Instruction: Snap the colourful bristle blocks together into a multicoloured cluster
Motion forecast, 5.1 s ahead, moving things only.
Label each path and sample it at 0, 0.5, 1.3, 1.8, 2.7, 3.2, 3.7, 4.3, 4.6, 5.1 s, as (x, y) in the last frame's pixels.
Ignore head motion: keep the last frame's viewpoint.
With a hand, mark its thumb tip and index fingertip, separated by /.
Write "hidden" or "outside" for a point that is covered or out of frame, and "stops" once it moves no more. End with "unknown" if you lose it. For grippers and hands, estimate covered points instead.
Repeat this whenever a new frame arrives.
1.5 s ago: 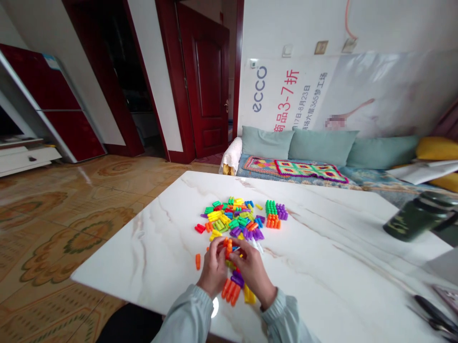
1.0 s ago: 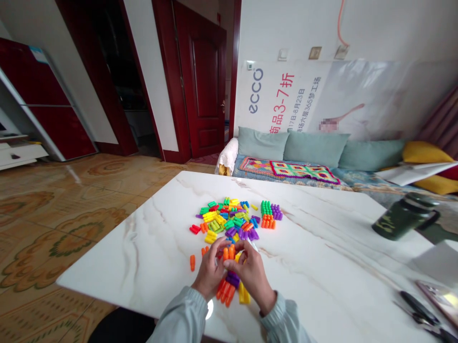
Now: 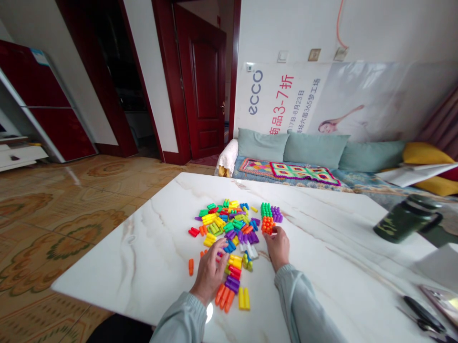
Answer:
yellow block: hidden hidden hidden hidden hidden hidden (216, 225) (216, 225) (221, 226) (228, 220)
yellow block: hidden hidden hidden hidden hidden hidden (211, 229) (211, 229) (218, 228) (221, 220)
left hand: (225, 254)/(225, 241) (225, 255)/(226, 242) (226, 254)/(227, 242) (226, 253)/(228, 242) (225, 251)/(229, 246) (231, 258)/(238, 257) (231, 252)/(236, 251) (218, 232)/(220, 219) (223, 234)/(223, 221) (230, 225)/(230, 218)
right hand: (266, 231)/(271, 229) (267, 229)/(273, 227) (261, 225)/(273, 219) (264, 240)/(274, 234) (261, 260)/(260, 257) (256, 264)/(255, 248) (256, 251)/(251, 247) (247, 243)/(245, 245) stops

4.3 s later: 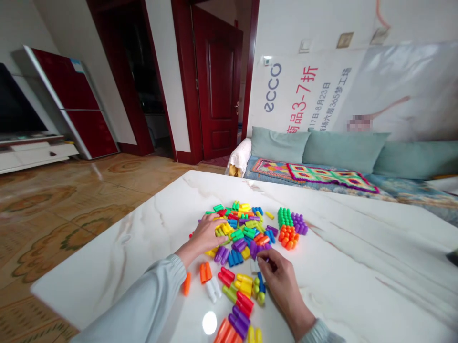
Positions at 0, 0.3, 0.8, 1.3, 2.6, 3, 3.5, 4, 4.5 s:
yellow block: (226, 229) (229, 232) (238, 226) (256, 229) (269, 246) (270, 243) (264, 246) (291, 249) (287, 252)
yellow block: (220, 232) (226, 234) (230, 225) (249, 236) (245, 236) (237, 239) (247, 230) (250, 238) (243, 232)
left hand: (225, 239)/(228, 224) (230, 243)/(231, 227) (239, 233)/(241, 225) (251, 236)/(257, 220) (244, 222)/(250, 237) (235, 218)/(249, 220) (254, 237)/(254, 226) (265, 244)/(258, 234) (257, 234)/(251, 230)
right hand: (262, 260)/(258, 261) (262, 260)/(257, 261) (261, 259)/(256, 259) (267, 251)/(271, 234) (278, 248)/(276, 241) (275, 249)/(277, 242) (271, 250)/(272, 242) (269, 250)/(268, 244) (303, 251)/(307, 245)

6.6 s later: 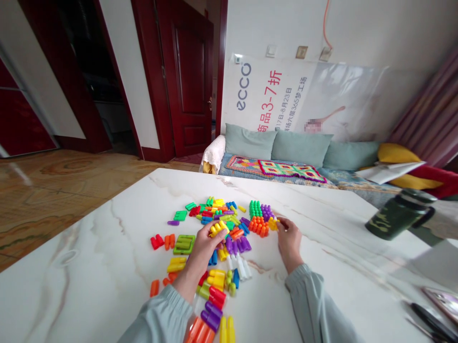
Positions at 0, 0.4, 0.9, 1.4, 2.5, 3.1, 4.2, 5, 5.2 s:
yellow block: (218, 229) (218, 228) (215, 226) (214, 228) (195, 233) (231, 238) (273, 221) stops
left hand: (228, 229)/(223, 224) (228, 228)/(223, 223) (217, 223)/(217, 217) (217, 230)/(223, 218) (199, 233)/(199, 228) (235, 239)/(230, 234) (229, 234)/(229, 232) (218, 227)/(219, 226) (206, 223)/(209, 220)
right hand: (279, 221)/(276, 219) (277, 223)/(274, 219) (277, 221)/(278, 216) (241, 239)/(238, 239) (240, 240)/(236, 241) (235, 244)/(237, 235) (270, 227)/(277, 222) (274, 223)/(275, 223) (274, 224)/(274, 224)

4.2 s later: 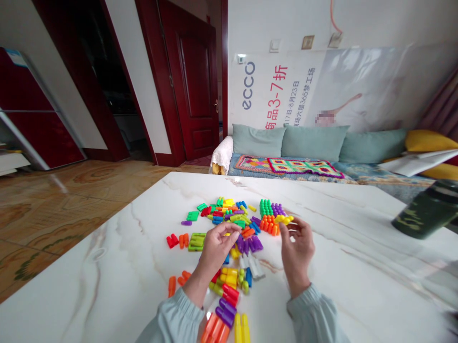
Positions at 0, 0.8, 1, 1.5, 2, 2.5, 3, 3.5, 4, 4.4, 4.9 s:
yellow block pair: (225, 230) (225, 230) (225, 230) (226, 231) (218, 224) (211, 224) (211, 245) (211, 245) (211, 245) (211, 245) hidden
orange block: hidden hidden hidden hidden hidden hidden hidden (231, 208) (229, 207) (214, 200) (233, 233)
yellow block: hidden hidden hidden hidden hidden (228, 203) (228, 203) (229, 205) (224, 207) (215, 209) (223, 239)
orange block: hidden hidden hidden hidden hidden hidden hidden hidden hidden (216, 220) (220, 254)
green block: hidden hidden hidden hidden hidden hidden hidden hidden hidden (215, 231) (206, 260)
left hand: (239, 234)/(239, 231) (228, 227)/(229, 226) (216, 222)/(219, 219) (219, 240)/(233, 223) (218, 228)/(221, 218) (209, 220)/(211, 217) (221, 212)/(230, 200) (224, 215)/(236, 206) (224, 215)/(229, 205) (214, 210)/(218, 205) (224, 234)/(229, 239)
right hand: (281, 226)/(289, 221) (285, 222)/(287, 223) (285, 223)/(286, 223) (282, 229)/(280, 221) (263, 236)/(257, 232) (260, 236)/(254, 234) (256, 239)/(249, 239) (256, 238)/(249, 239) (255, 238)/(249, 239) (252, 239)/(246, 239) (238, 248)/(242, 221)

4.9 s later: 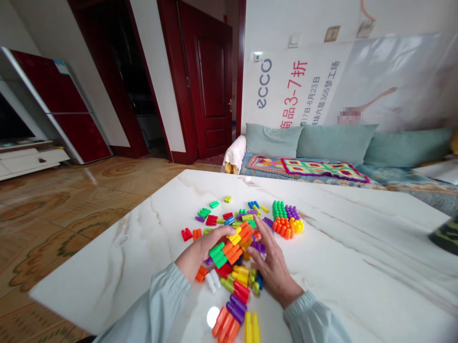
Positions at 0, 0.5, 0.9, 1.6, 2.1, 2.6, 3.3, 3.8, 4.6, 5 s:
orange block: (245, 232) (256, 238) (238, 228) stops
yellow block: (235, 237) (243, 241) (232, 228) (269, 231) (290, 250) (297, 247) (302, 242) (304, 235) (302, 234) (299, 233)
orange block: (232, 252) (235, 256) (225, 241) (227, 242) (223, 238) stops
left hand: (236, 232)/(241, 237) (241, 240)/(242, 244) (227, 223)/(230, 226) (226, 220)/(230, 228) (218, 222)/(225, 226) stops
right hand: (250, 247)/(255, 221) (254, 241)/(253, 233) (254, 241)/(254, 222) (273, 234)/(270, 226) (301, 248)/(290, 241) (297, 249)/(304, 247) (301, 243)/(307, 235) (303, 239)/(305, 233) (299, 237)/(305, 224) (299, 238)/(302, 224)

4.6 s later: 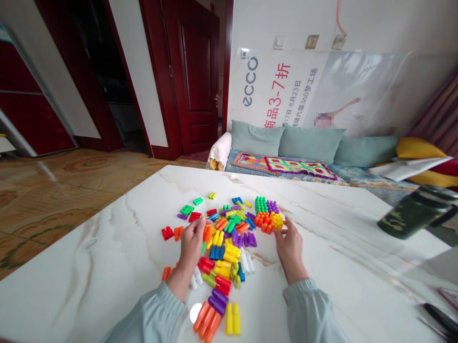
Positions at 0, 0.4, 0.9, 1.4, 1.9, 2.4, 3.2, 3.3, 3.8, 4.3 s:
orange block: (208, 233) (208, 233) (207, 229) (240, 234) (262, 225) (245, 229) (268, 235) (265, 235) (264, 230) (263, 227)
green block: (204, 248) (204, 248) (208, 242) (231, 244) (215, 222) stops
left hand: (204, 219)/(210, 224) (204, 218)/(210, 223) (202, 216)/(205, 214) (229, 228)/(231, 224) (220, 222)/(217, 220) (219, 222)/(217, 217) (219, 225)/(216, 217) stops
right hand: (278, 229)/(284, 217) (278, 230)/(282, 218) (264, 233)/(264, 224) (240, 240)/(244, 234) (261, 229)/(265, 231) (249, 232)/(251, 231) (271, 231)/(274, 232) (269, 231)/(271, 234) (266, 232)/(273, 235) (264, 227)/(270, 235)

